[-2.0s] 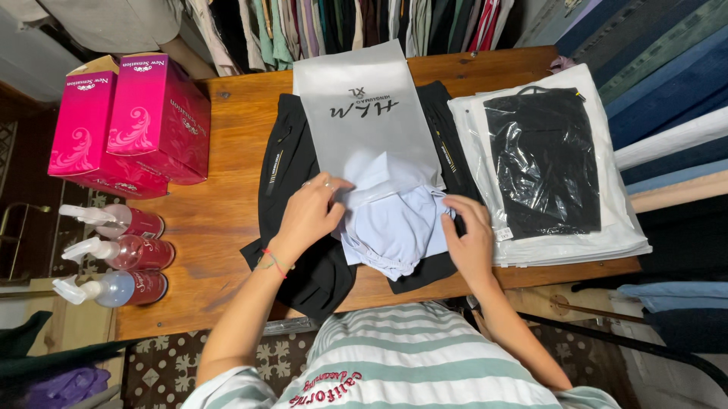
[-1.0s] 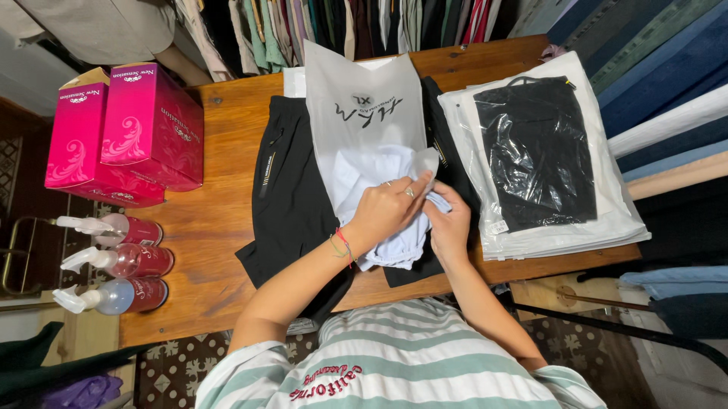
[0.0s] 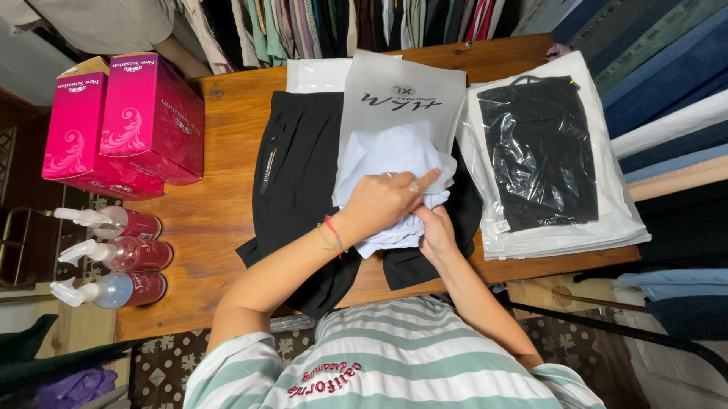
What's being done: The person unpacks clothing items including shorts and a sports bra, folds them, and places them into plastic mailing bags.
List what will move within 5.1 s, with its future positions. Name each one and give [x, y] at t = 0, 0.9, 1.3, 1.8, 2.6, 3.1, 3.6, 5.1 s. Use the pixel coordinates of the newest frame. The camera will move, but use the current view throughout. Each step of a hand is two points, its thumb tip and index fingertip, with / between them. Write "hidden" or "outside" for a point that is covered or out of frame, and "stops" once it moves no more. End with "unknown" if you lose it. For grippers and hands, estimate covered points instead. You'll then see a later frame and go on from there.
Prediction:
white sports bra: [390, 176] [380, 157] [380, 160] [361, 149] [361, 140] [371, 126] stops
frosted HLM zip bag: [400, 125] [358, 135] [362, 140] [362, 160] [361, 160] [364, 151] [369, 156] [371, 158]
left hand: [421, 198]/[435, 175] [432, 199]/[447, 188] [411, 220]/[420, 211] [401, 237]/[415, 226] [404, 243]/[417, 233] [411, 246]/[424, 234] [357, 254]/[382, 226] [338, 257]/[332, 252]
right hand: [408, 204]/[411, 185] [407, 182]/[409, 163] [413, 172]/[404, 171] [393, 175]/[396, 160] [346, 151]/[371, 141] [370, 146]/[378, 122] [432, 252]/[420, 244] [467, 228]/[464, 228]

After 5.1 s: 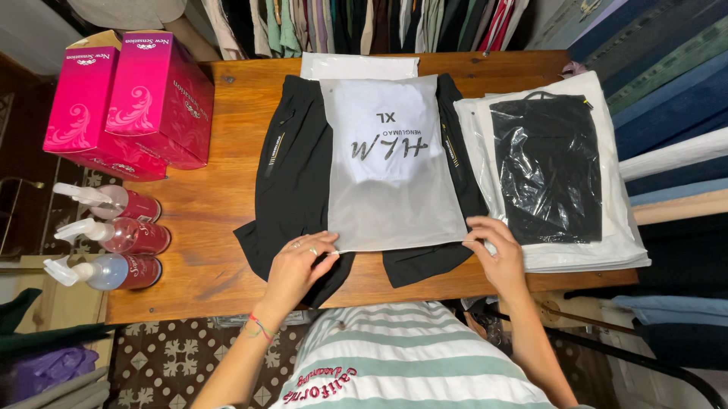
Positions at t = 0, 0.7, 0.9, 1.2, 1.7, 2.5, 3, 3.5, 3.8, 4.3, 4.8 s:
white sports bra: [383, 132] [438, 110] [537, 101] [552, 128] [538, 118] [526, 141] stops
frosted HLM zip bag: [389, 165] [447, 145] [540, 137] [561, 170] [554, 164] [534, 193] stops
black shorts: [313, 187] [313, 187] [313, 187] [313, 187] [362, 176] [352, 204] [365, 202] [404, 106] [365, 194] [367, 191] [367, 205]
left hand: [340, 260]/[334, 254] [417, 167]/[384, 119] [506, 163]/[475, 107] [538, 179]/[514, 120] [388, 109]/[365, 69] [380, 159]/[377, 125] [377, 133]/[395, 113] outside/[322, 22] [330, 200]/[325, 181] [332, 263]/[334, 250] [397, 242]/[390, 191]
right hand: [471, 242]/[468, 241] [472, 158]/[484, 110] [584, 155]/[594, 103] [581, 149]/[598, 117] [502, 140]/[539, 105] [383, 152]/[400, 129] [441, 85]/[451, 4] [597, 3]/outside [421, 205]/[441, 175] [432, 256]/[413, 251] [424, 203]/[452, 177]

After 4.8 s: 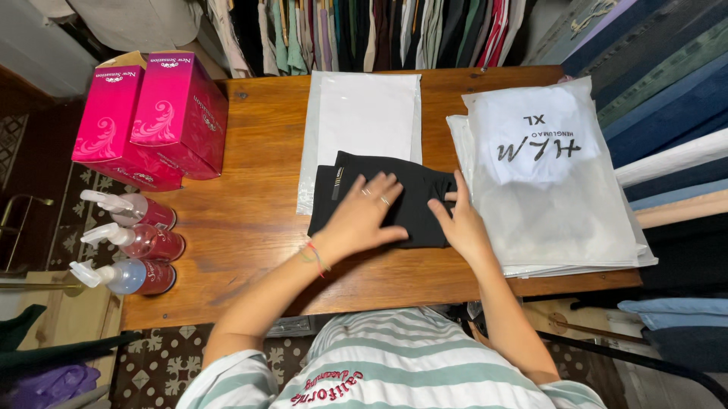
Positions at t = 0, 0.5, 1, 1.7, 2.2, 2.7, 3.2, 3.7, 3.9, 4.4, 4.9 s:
black shorts: [384, 201] [380, 191] [455, 216] [465, 245] [417, 245] [415, 243] [393, 196] [372, 155] [374, 156] [372, 159] [394, 169]
clear zip bag with white backing: [363, 131] [363, 131] [363, 131] [366, 137] [372, 138] [380, 144] [378, 161] [380, 158] [381, 163] [376, 168] [401, 170]
left hand: [408, 243]/[401, 195] [400, 193]/[391, 208] [396, 202]/[392, 190] [356, 217]/[355, 215] [399, 193]/[403, 186] [418, 199]/[425, 194] [410, 216]/[420, 211] [407, 242]/[419, 232] [380, 237]/[400, 229] [435, 253]/[428, 251] [371, 251]/[363, 251]
right hand: [433, 205]/[459, 181] [433, 232]/[442, 213] [492, 202]/[450, 203] [495, 231]/[464, 232] [426, 236]/[424, 223] [421, 206]/[413, 196] [422, 212]/[420, 205] [403, 216]/[399, 202] [439, 259]/[431, 248] [441, 246]/[436, 244] [489, 232]/[482, 236]

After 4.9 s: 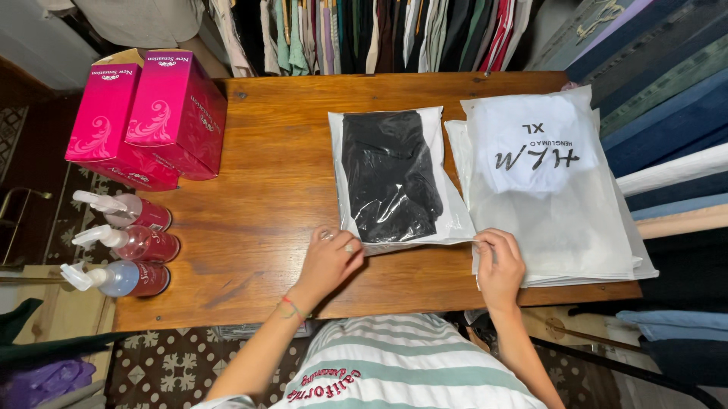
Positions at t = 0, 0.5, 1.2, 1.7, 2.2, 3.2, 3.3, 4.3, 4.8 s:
white sports bra: [531, 144] [531, 144] [524, 147] [509, 141] [426, 124] [378, 142] [378, 142] hidden hidden
frosted HLM zip bag: [545, 183] [545, 183] [535, 187] [529, 180] [425, 172] [388, 184] stops
clear zip bag with white backing: [397, 180] [391, 194] [433, 282] stops
bundle of black shorts in clear bags: [557, 281] [557, 281] [557, 281] [557, 281] [557, 281] [519, 191] [519, 190] [384, 160] [389, 161]
left hand: [366, 258]/[358, 258] [354, 235]/[356, 237] [419, 237]/[423, 198] [424, 215]/[418, 191] [381, 158]/[351, 110] [407, 205]/[407, 161] [401, 206]/[403, 162] [338, 169]/[339, 120] [369, 208]/[365, 198]
right hand: [485, 242]/[478, 245] [530, 201]/[580, 170] [548, 166]/[590, 156] [568, 128]/[574, 135] [498, 113]/[507, 124] [527, 194]/[583, 175] [524, 185]/[559, 169] [416, 158]/[451, 114] [550, 165]/[612, 144]

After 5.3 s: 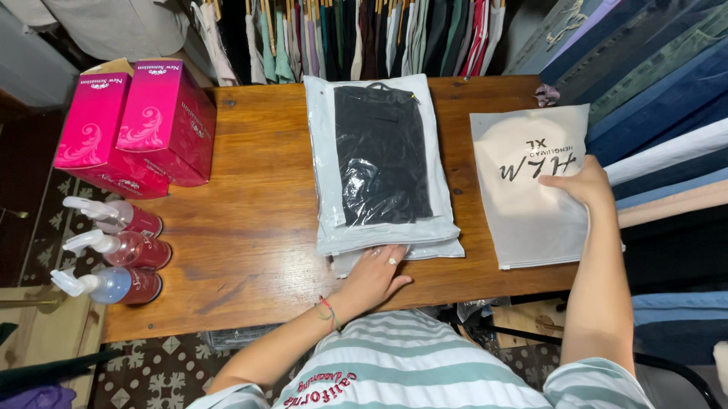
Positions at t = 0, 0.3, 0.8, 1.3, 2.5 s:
clear zip bag with white backing: [444, 251] [444, 251] [444, 251] [404, 267] [572, 213]
bundle of black shorts in clear bags: [380, 161] [380, 161] [380, 161] [395, 254] [481, 141]
frosted HLM bag with cream garment: [537, 185] [529, 189] [385, 172] [391, 168] [652, 48]
left hand: [414, 284]/[409, 253] [422, 274]/[410, 261] [412, 310]/[423, 297] [368, 170]/[324, 134] [521, 143]/[494, 128]
right hand: [535, 184]/[557, 170] [550, 166]/[558, 144] [401, 142]/[419, 115] [425, 143]/[442, 120] [574, 111]/[570, 113]

